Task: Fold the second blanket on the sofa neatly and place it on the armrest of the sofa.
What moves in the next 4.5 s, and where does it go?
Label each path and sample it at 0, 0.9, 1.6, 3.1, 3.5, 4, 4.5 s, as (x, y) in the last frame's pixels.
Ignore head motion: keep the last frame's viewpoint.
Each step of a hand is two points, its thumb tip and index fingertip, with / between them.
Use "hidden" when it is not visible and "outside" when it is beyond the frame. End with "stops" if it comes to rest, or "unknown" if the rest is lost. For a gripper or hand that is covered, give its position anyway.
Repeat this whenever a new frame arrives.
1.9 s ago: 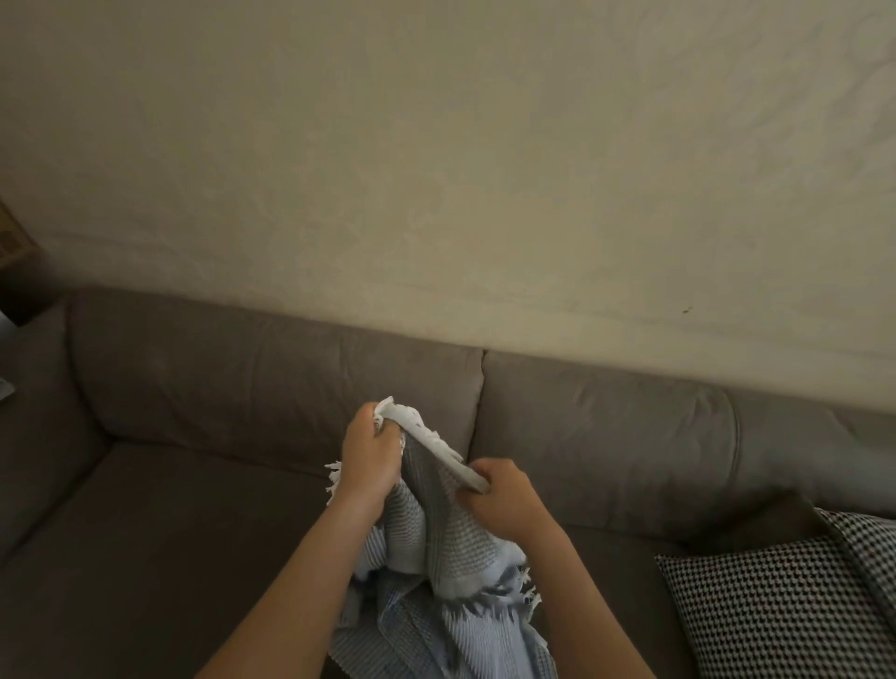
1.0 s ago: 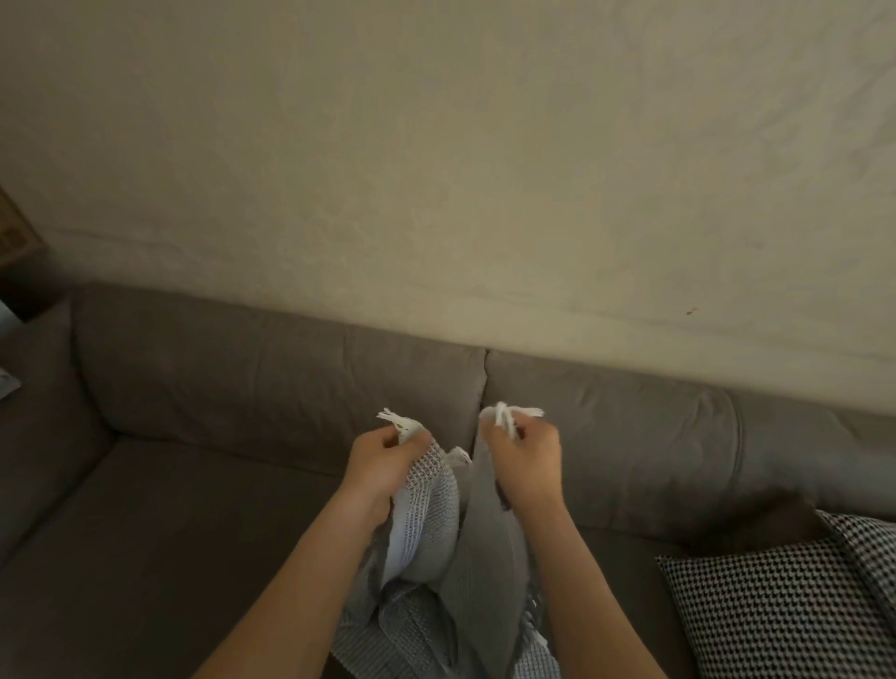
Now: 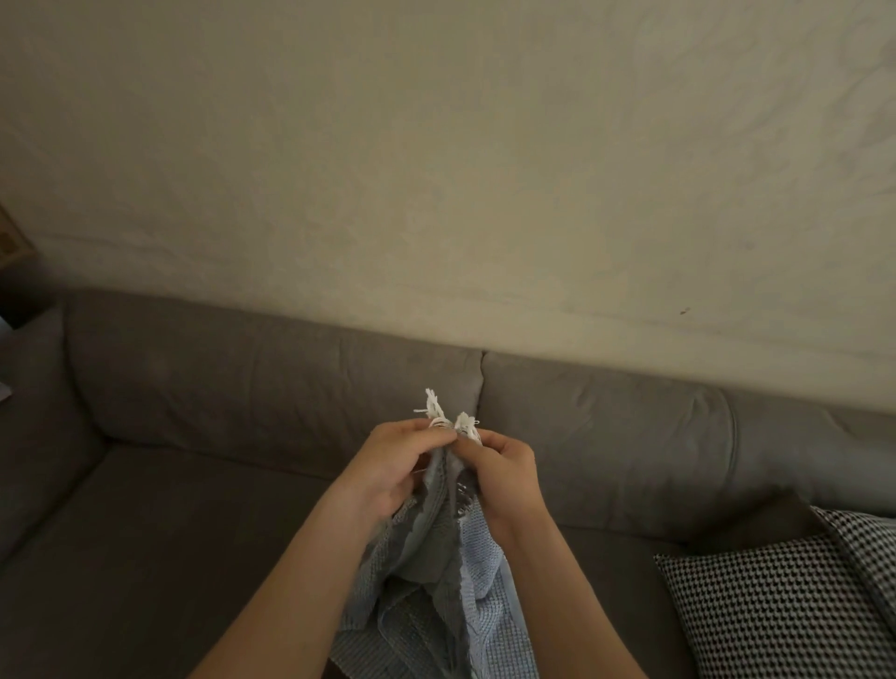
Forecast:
blue-grey woven fringed blanket: (434, 574) (440, 569) (438, 578) (445, 533) (435, 462) (444, 370) (419, 383)
left hand: (456, 436)/(463, 434) (456, 434)/(452, 418) (422, 423)/(430, 404) (461, 389)/(456, 399) (450, 262)/(454, 253) (408, 134)/(415, 131) (381, 162)/(398, 147)
right hand: (449, 440)/(444, 442) (461, 430)/(453, 418) (434, 443)/(442, 428) (469, 395)/(486, 368) (443, 377)/(458, 379) (499, 204)/(488, 168) (446, 289)/(450, 285)

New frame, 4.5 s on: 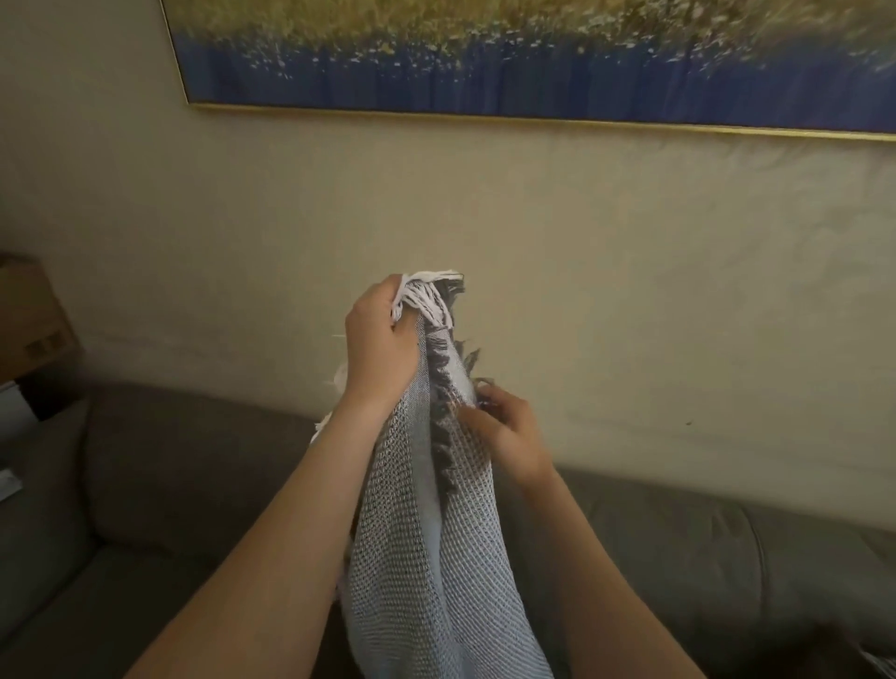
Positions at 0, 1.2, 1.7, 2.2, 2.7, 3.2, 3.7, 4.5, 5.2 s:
blue-grey woven fringed blanket: (431, 504) (416, 583) (432, 579) (422, 596) (415, 595) (416, 617) (417, 613) (424, 612) (436, 659)
left hand: (407, 307)/(422, 296) (404, 378)/(424, 353) (364, 384)/(388, 363) (381, 398)/(402, 390) (385, 401)/(406, 397) (400, 426)/(421, 427) (407, 430)/(424, 438) (403, 449)/(407, 468) (452, 529)/(447, 531)
right hand: (458, 411)/(462, 407) (409, 569)/(451, 589) (471, 578)/(502, 583) (450, 582)/(489, 586) (421, 539)/(454, 569) (434, 558)/(471, 577) (441, 504)/(444, 513) (467, 505)/(463, 494) (471, 526)/(467, 523)

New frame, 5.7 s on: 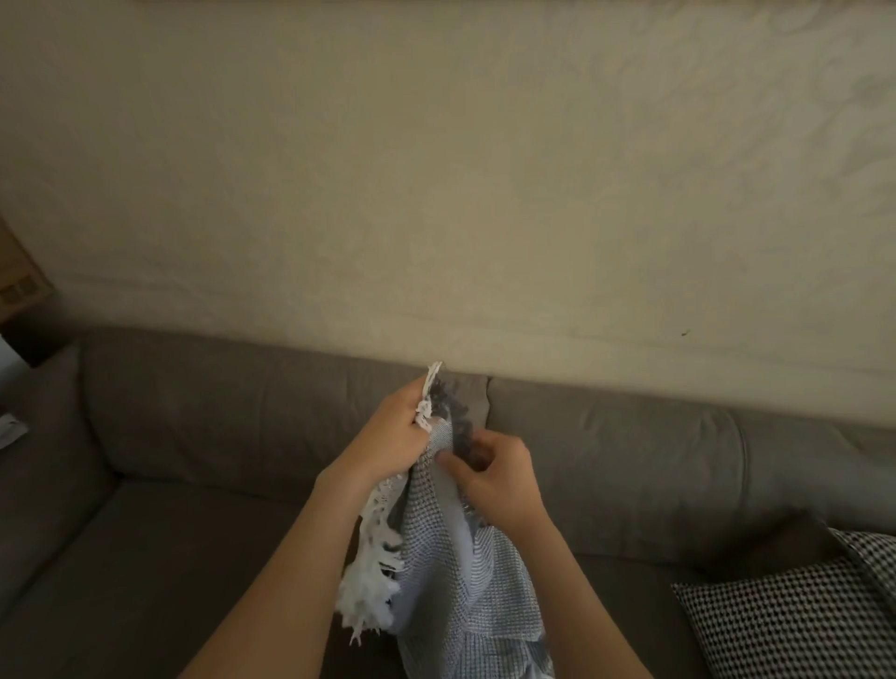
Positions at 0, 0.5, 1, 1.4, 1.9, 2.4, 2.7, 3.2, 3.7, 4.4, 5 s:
blue-grey woven fringed blanket: (448, 553) (435, 552) (418, 517) (428, 493) (429, 524) (440, 511) (439, 517) (431, 527) (428, 530) (426, 520) (428, 514)
left hand: (438, 410)/(453, 379) (441, 449)/(422, 438) (391, 357)/(384, 372) (349, 345)/(363, 323) (409, 439)/(403, 391) (423, 383)/(399, 385) (441, 375)/(440, 365) (447, 376)/(436, 368) (436, 376)/(429, 375) (439, 374)/(411, 386) (383, 353)/(376, 361)
right hand: (441, 451)/(457, 466) (460, 447)/(462, 457) (440, 487)/(468, 501) (468, 423)/(462, 432) (499, 426)/(500, 439) (524, 453)/(524, 441) (488, 474)/(462, 458) (433, 469)/(445, 472) (446, 469)/(465, 497) (454, 459)/(454, 460) (457, 470)/(469, 483)

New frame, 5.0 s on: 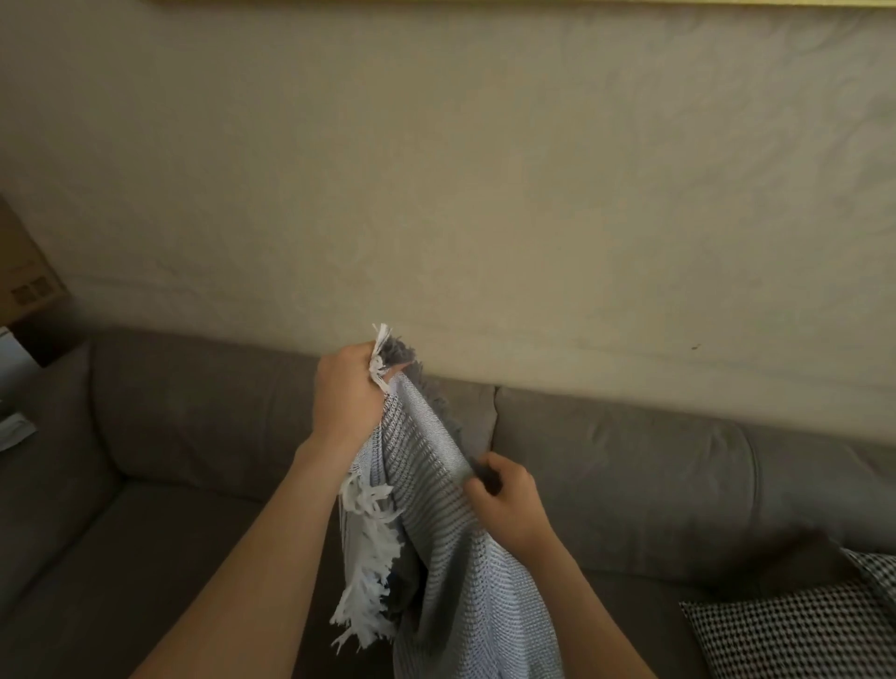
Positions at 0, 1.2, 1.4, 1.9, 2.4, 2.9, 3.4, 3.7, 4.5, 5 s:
blue-grey woven fringed blanket: (441, 525) (454, 507) (460, 500) (460, 488) (466, 524) (475, 538) (473, 536) (451, 520) (432, 475) (430, 479)
left hand: (398, 361)/(391, 369) (365, 330)/(368, 343) (358, 353)/(351, 367) (326, 383)/(331, 374) (431, 432)/(387, 452) (441, 441)/(445, 448) (475, 416)/(459, 437) (437, 369)/(441, 386) (398, 291)/(401, 312) (384, 312)/(384, 336)
right hand: (469, 481)/(482, 494) (517, 467)/(511, 468) (559, 403)/(551, 383) (548, 365)/(532, 352) (530, 375)/(519, 375) (487, 391)/(475, 386) (487, 385)/(509, 423) (468, 402)/(480, 414) (441, 343)/(460, 358) (450, 394)/(448, 374)

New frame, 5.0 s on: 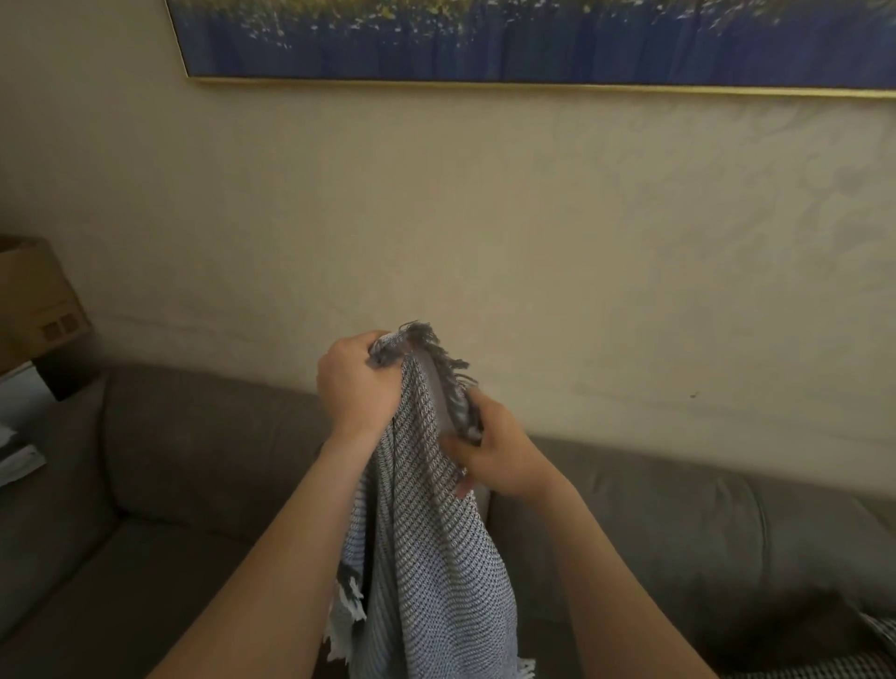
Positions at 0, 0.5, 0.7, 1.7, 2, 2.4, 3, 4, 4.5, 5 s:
blue-grey woven fringed blanket: (423, 518) (420, 520) (418, 519) (442, 512) (425, 528) (414, 550) (410, 551) (421, 537) (433, 529) (418, 542)
left hand: (386, 356)/(384, 379) (364, 378)/(373, 391) (358, 369)/(368, 384) (349, 336)/(359, 325) (404, 350)/(420, 345) (429, 382)/(421, 395) (422, 389)/(438, 396) (365, 347)/(375, 364) (337, 336)/(353, 345) (395, 355)/(390, 380)
right hand: (445, 435)/(444, 416) (471, 453)/(461, 443) (464, 458)/(463, 428) (538, 468)/(538, 458) (471, 532)/(484, 527) (452, 471)/(444, 467) (443, 436)/(440, 391) (501, 529)/(506, 527) (540, 506)/(547, 508) (476, 539)/(472, 556)

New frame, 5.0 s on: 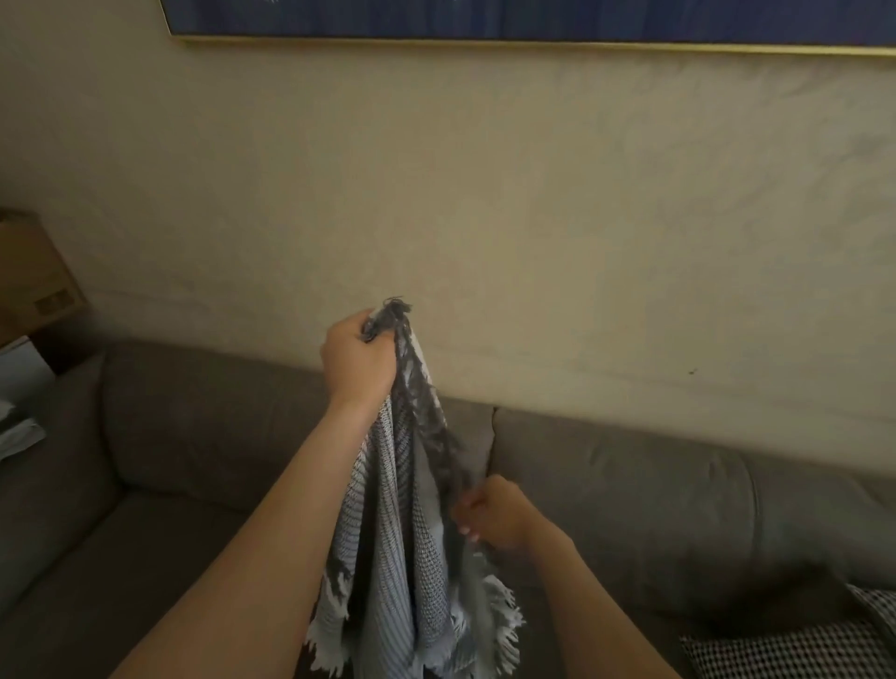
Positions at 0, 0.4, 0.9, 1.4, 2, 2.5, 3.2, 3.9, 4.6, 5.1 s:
blue-grey woven fringed blanket: (410, 511) (401, 523) (396, 524) (417, 518) (436, 530) (439, 543) (434, 548) (439, 537) (404, 491) (410, 489)
left hand: (386, 325)/(381, 350) (390, 335)/(398, 347) (387, 336)/(394, 354) (380, 349)/(401, 342) (352, 378)/(374, 360) (403, 411)/(398, 418) (408, 444)/(410, 442) (460, 409)/(458, 406) (399, 317)/(382, 356) (354, 312)/(365, 322)
right hand: (469, 509)/(464, 526) (401, 485)/(415, 477) (435, 468)/(443, 488) (499, 454)/(497, 475) (521, 441)/(510, 421) (503, 438)/(521, 462) (481, 441)/(516, 467) (459, 406)/(461, 396) (445, 432)/(473, 441) (445, 430)/(447, 422)

